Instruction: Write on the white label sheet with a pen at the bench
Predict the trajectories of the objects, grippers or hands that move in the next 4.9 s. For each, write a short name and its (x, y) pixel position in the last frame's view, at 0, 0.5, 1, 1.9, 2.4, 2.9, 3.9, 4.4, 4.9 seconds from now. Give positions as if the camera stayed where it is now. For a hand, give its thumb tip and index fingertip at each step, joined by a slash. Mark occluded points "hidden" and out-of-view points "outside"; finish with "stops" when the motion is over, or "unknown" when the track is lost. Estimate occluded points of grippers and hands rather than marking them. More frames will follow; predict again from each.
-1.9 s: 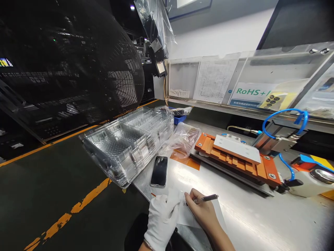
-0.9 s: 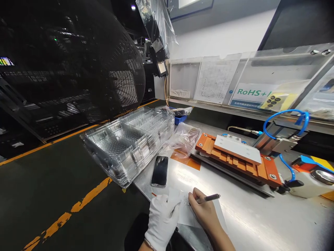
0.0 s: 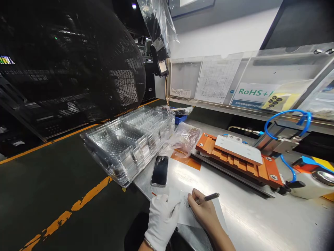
white label sheet: (192, 212) (192, 212) (192, 212) (191, 212) (192, 212) (185, 206) (184, 221) (161, 219) (141, 196)
black pen: (205, 199) (205, 199) (205, 199) (209, 199) (208, 199) (216, 215) (202, 221) (180, 201) (165, 187)
left hand: (175, 204)/(181, 200) (175, 203)/(180, 200) (175, 204)/(181, 199) (175, 203)/(180, 200) (175, 203)/(180, 200) (168, 193)/(173, 190) (174, 226)/(183, 233) (160, 213)/(165, 207) (140, 186)/(142, 172)
right hand: (188, 195)/(197, 204) (188, 193)/(196, 204) (188, 196)/(196, 205) (190, 190)/(199, 202) (190, 190)/(199, 202) (196, 189)/(198, 198) (186, 217)/(188, 202) unknown

